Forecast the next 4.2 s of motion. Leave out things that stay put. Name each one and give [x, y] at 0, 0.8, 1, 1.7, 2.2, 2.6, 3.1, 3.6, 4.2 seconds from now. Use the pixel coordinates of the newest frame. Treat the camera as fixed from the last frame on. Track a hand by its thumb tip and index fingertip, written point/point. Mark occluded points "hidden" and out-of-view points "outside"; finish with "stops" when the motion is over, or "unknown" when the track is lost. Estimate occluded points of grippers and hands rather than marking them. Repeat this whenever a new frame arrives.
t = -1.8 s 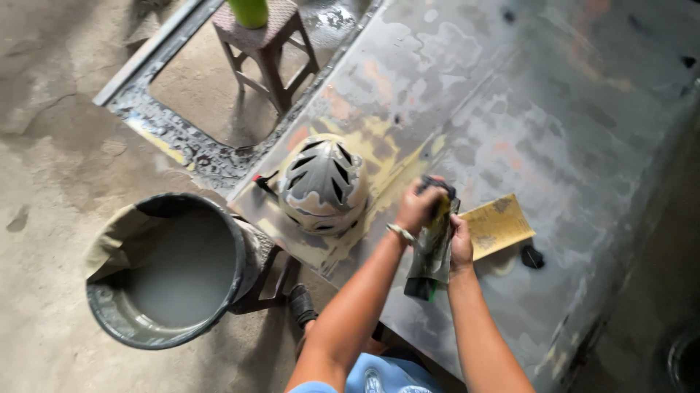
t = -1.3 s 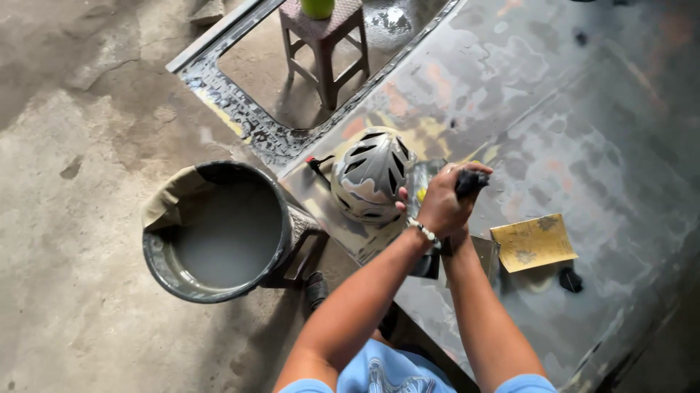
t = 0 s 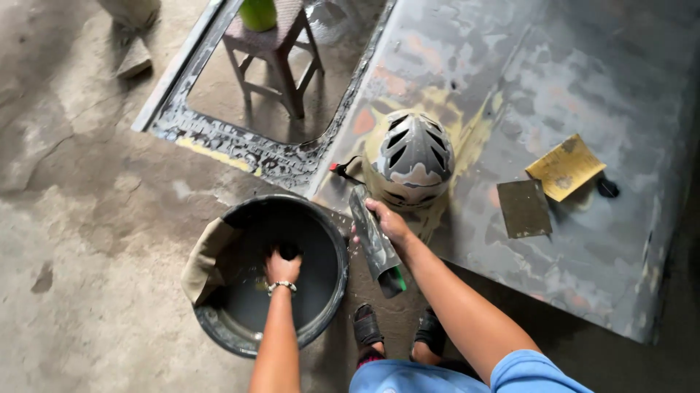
gray and beige vented helmet: [410, 158] [410, 158] [410, 158] [486, 158] [481, 167] [459, 187] [469, 183] [478, 178] [474, 178]
green sanding block with sandpaper: [376, 242] [456, 210] [503, 197] [509, 215] [510, 207] [476, 206] [471, 218] [475, 199] [475, 219]
yellow and black rag: [282, 260] [513, 152] [517, 120] [429, 192] stops
left hand: [298, 255]/[281, 250] [511, 161]/[489, 155] [505, 138]/[497, 109] [486, 162]/[479, 117] [503, 165]/[462, 134] [475, 175]/[423, 156] [489, 193]/[486, 152] [487, 179]/[488, 145] [482, 176]/[474, 145]
right hand: [368, 201]/[354, 214] [455, 161]/[432, 164] [506, 158]/[479, 155] [527, 179]/[502, 183] [536, 173]/[512, 179] [486, 170]/[483, 160] [472, 189]/[495, 175] [475, 170]/[498, 156] [471, 186]/[488, 168]

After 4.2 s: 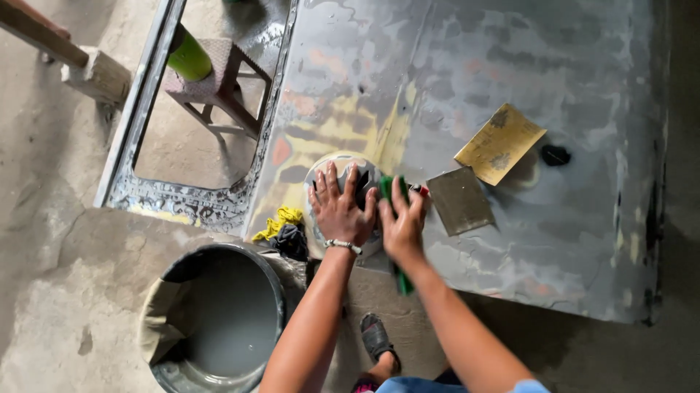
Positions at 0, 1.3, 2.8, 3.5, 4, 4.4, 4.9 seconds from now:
gray and beige vented helmet: [348, 204] [347, 207] [338, 215] [317, 219] [318, 228] [331, 223] [327, 223]
green sanding block with sandpaper: [395, 235] [391, 226] [404, 233] [387, 240] [392, 241] [411, 248] [409, 252]
left hand: [373, 195]/[355, 166] [366, 203]/[346, 177] [325, 208]/[305, 179] [302, 227]/[273, 217] [330, 226]/[288, 212] [345, 216]/[306, 210] [311, 197]/[295, 214]
right hand: [384, 201]/[398, 178] [376, 195]/[388, 173] [391, 199]/[395, 176] [371, 210]/[375, 184] [377, 208]/[382, 184] [399, 212]/[402, 190] [384, 233]/[389, 201]

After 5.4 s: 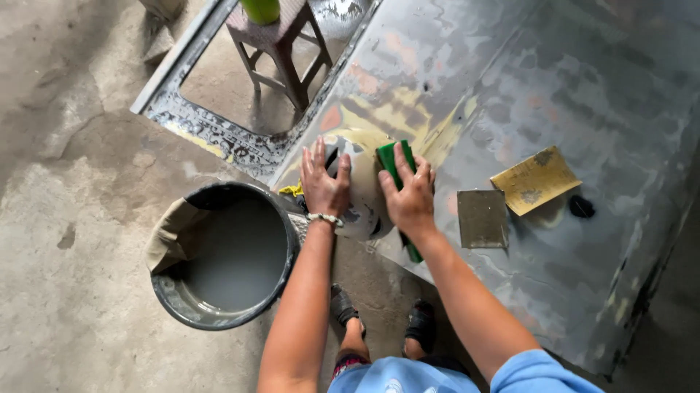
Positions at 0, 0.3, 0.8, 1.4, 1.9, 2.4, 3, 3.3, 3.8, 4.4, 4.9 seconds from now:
gray and beige vented helmet: [353, 186] [354, 181] [351, 179] [346, 179] [341, 177] [338, 176] [338, 180] [341, 177] [339, 170] [333, 170] [332, 173]
green sanding block with sandpaper: [402, 200] [406, 181] [389, 213] [377, 205] [380, 170] [374, 194] [377, 189] [386, 179] [390, 168] [391, 181] [376, 208]
left hand: [349, 160]/[313, 137] [358, 162]/[319, 138] [352, 156]/[318, 134] [344, 157]/[307, 138] [336, 157]/[302, 141] [334, 157]/[299, 141] [341, 155]/[302, 139] [338, 155]/[302, 139] [328, 154]/[294, 142] [323, 156]/[289, 146] [318, 157]/[285, 150]
right hand: [383, 176]/[399, 145] [389, 151]/[403, 125] [365, 194]/[372, 162] [352, 185]/[359, 152] [356, 144]/[364, 113] [346, 175]/[349, 140] [355, 164]/[364, 130] [363, 153]/[374, 122] [367, 141]/[377, 111] [373, 152]/[386, 125] [350, 195]/[353, 162]

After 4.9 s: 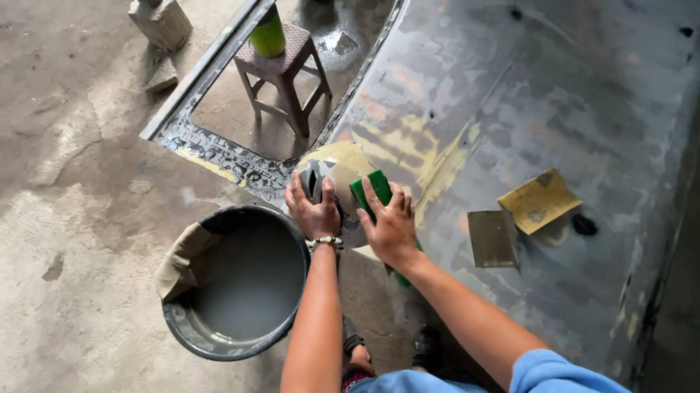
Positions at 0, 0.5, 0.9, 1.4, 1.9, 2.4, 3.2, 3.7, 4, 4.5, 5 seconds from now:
gray and beige vented helmet: [339, 192] [335, 194] [331, 191] [320, 183] [315, 185] [312, 189] [306, 188] [306, 193] [304, 192] [302, 186] [304, 180]
green sanding block with sandpaper: [385, 226] [390, 204] [383, 222] [375, 183] [357, 217] [356, 186] [353, 210] [353, 200] [350, 205] [365, 191] [351, 202]
left hand: [327, 177]/[293, 169] [317, 184]/[293, 190] [328, 175]/[295, 179] [324, 178]/[292, 180] [309, 177]/[283, 181] [307, 176]/[281, 178] [302, 175]/[277, 180] [304, 176]/[278, 181] [304, 178]/[278, 182] [293, 183]/[269, 175] [303, 166]/[280, 152]
right hand: [360, 213]/[364, 182] [369, 182]/[381, 150] [358, 209]/[361, 176] [352, 161]/[359, 129] [330, 212]/[322, 179] [321, 182]/[324, 146] [322, 207]/[317, 176] [322, 191]/[322, 163] [322, 194]/[321, 168] [340, 167]/[343, 139] [325, 195]/[324, 166]

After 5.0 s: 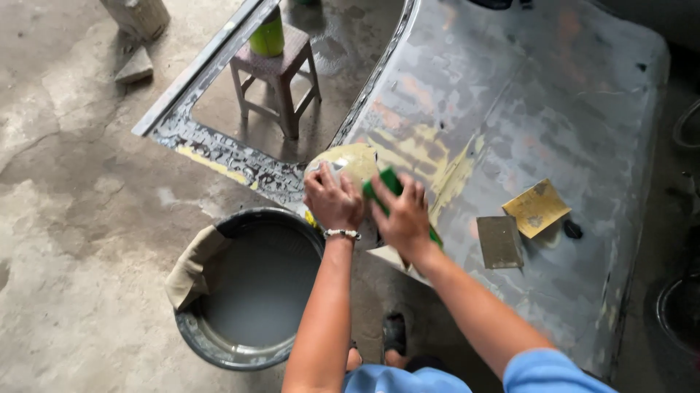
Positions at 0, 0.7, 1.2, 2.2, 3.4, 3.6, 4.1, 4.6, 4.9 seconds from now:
gray and beige vented helmet: [346, 191] [354, 198] [365, 205] [367, 198] [370, 200] [373, 192] [388, 194] [396, 194] [398, 201]
green sanding block with sandpaper: [401, 213] [408, 207] [414, 177] [401, 177] [402, 181] [413, 199] [452, 234] [445, 210] [440, 208]
left hand: [345, 177]/[320, 162] [332, 177]/[316, 166] [348, 176]/[331, 169] [351, 177]/[331, 165] [356, 179]/[337, 166] [362, 172]/[346, 160] [422, 203]/[417, 181] [413, 197]/[365, 174] [396, 204]/[358, 186]
right hand: [373, 206]/[374, 178] [379, 186]/[378, 159] [379, 170]/[376, 146] [374, 157]/[375, 135] [373, 159]/[373, 135] [386, 182]/[385, 156] [442, 201]/[446, 184] [434, 177]/[438, 158] [413, 192]/[420, 161]

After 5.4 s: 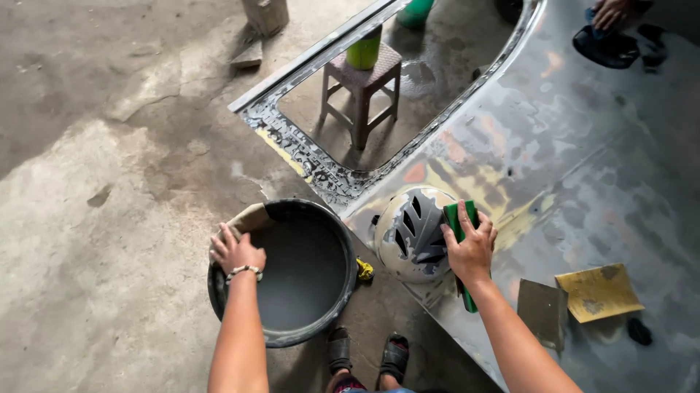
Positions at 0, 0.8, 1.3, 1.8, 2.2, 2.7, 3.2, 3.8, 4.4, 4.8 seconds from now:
gray and beige vented helmet: [417, 234] [417, 234] [417, 234] [417, 234] [417, 234] [417, 234] [417, 234] [398, 217] [444, 222] [447, 244]
green sanding block with sandpaper: [466, 254] [322, 271] [343, 284] [360, 268] [429, 257] [426, 232] [427, 231] [450, 233] [487, 265] [490, 313]
beige cloth: [243, 224] [244, 217] [309, 269] [336, 190] [411, 182] [249, 171] [244, 198] [250, 217] stops
left hand: [256, 243]/[248, 233] [255, 233]/[254, 226] [319, 255]/[317, 257] [365, 208]/[359, 185] [424, 183]/[415, 161] [270, 204]/[264, 176] [280, 228]/[266, 201] [418, 225]/[367, 213] [436, 209]/[408, 172] [442, 222]/[428, 195]
right hand: [444, 225]/[460, 199] [303, 243]/[308, 222] [328, 248]/[334, 236] [370, 218]/[355, 216] [438, 187]/[425, 179] [408, 206]/[428, 182] [408, 208]/[426, 181] [427, 203]/[444, 175] [488, 231]/[496, 213] [481, 278]/[485, 256]

